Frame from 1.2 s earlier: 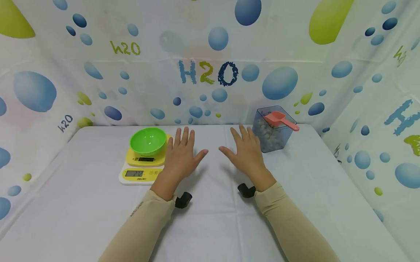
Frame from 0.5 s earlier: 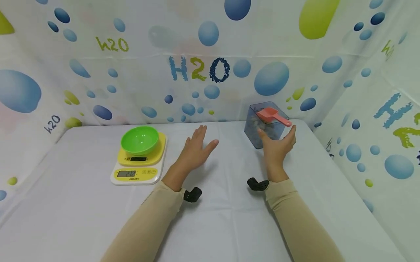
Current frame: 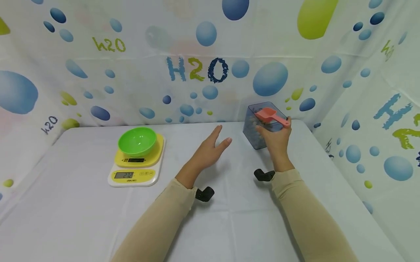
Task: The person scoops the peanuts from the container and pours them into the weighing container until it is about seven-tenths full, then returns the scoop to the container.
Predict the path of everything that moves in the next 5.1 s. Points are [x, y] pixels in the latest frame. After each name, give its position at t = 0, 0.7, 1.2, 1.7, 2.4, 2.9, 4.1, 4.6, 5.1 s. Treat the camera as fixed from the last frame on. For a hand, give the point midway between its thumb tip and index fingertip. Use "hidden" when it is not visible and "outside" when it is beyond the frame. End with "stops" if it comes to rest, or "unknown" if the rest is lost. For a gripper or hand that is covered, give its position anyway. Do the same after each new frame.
clear blue container of peanuts: [262, 126] [237, 141] [219, 153] [215, 153] stops
pink plastic scoop: [270, 116] [243, 127] [222, 139] [218, 140] [222, 138] [222, 143] [221, 144] [218, 141] [216, 143]
left hand: [221, 132] [212, 130] [203, 135] [200, 138] stops
right hand: [269, 120] [246, 132] [226, 141] [230, 130] [225, 141] [227, 144] [221, 147] [217, 144] [216, 145]

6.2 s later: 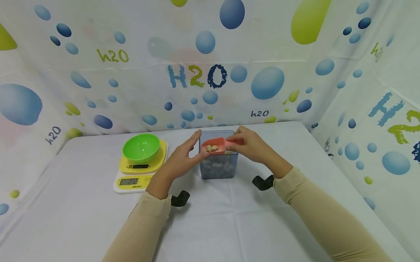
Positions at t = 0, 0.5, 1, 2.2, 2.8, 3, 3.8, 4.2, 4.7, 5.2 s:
pink plastic scoop: [219, 146] [224, 140] [218, 131] [159, 137] [153, 140] [152, 140] [168, 132] [204, 127] [224, 138] [217, 144]
left hand: [200, 141] [199, 141] [181, 137] [127, 148] [126, 150] [126, 150] [127, 144] [155, 138] [193, 142] [198, 142]
right hand: [221, 145] [229, 140] [223, 132] [161, 137] [153, 140] [155, 138] [170, 132] [207, 126] [225, 135] [217, 144]

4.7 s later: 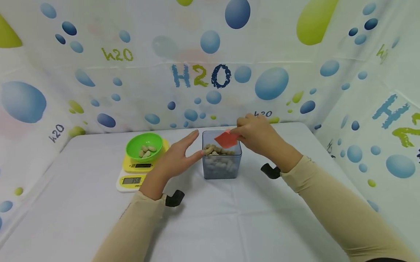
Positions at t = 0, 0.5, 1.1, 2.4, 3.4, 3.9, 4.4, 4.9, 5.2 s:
pink plastic scoop: [228, 138] [220, 144] [223, 147] [222, 142] [221, 144] [219, 144] [224, 142] [227, 140] [224, 136]
right hand: [229, 135] [221, 144] [222, 147] [224, 141] [222, 146] [221, 143] [228, 140] [231, 138] [229, 134]

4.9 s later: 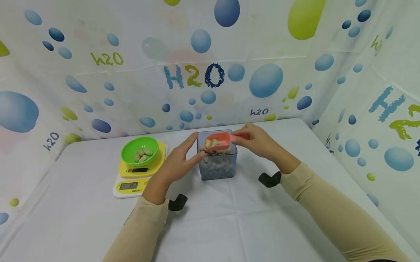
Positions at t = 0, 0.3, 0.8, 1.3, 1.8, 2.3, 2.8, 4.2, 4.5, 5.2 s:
pink plastic scoop: [222, 140] [219, 136] [193, 131] [162, 135] [155, 142] [150, 143] [150, 140] [210, 129] [220, 136] [216, 146]
left hand: [196, 143] [188, 140] [143, 141] [122, 149] [124, 151] unknown
right hand: [226, 138] [223, 134] [198, 129] [167, 133] [156, 141] [153, 141] [151, 140] [213, 127] [222, 135] [217, 148]

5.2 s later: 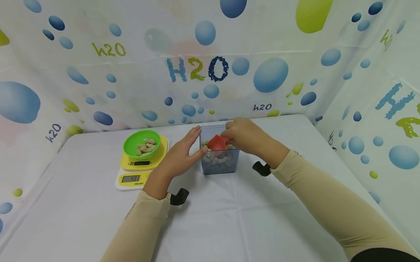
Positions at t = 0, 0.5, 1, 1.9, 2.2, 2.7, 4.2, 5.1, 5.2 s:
pink plastic scoop: [219, 142] [217, 142] [216, 140] [226, 137] [227, 136] [225, 130] [151, 133] [147, 139] [147, 139]
right hand: [220, 144] [217, 144] [216, 140] [232, 134] [232, 134] [230, 129] [155, 132] [149, 137] [150, 135]

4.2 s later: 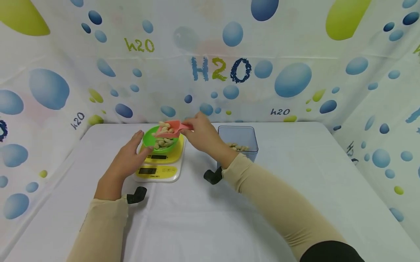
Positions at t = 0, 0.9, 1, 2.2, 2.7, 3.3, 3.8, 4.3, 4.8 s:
pink plastic scoop: [172, 129] [167, 134] [168, 134] [202, 123] [234, 127] [245, 140] [242, 144] [239, 146] [235, 144]
right hand: [176, 128] [170, 132] [171, 131] [205, 123] [238, 127] [248, 137] [244, 143] [240, 146] [238, 146]

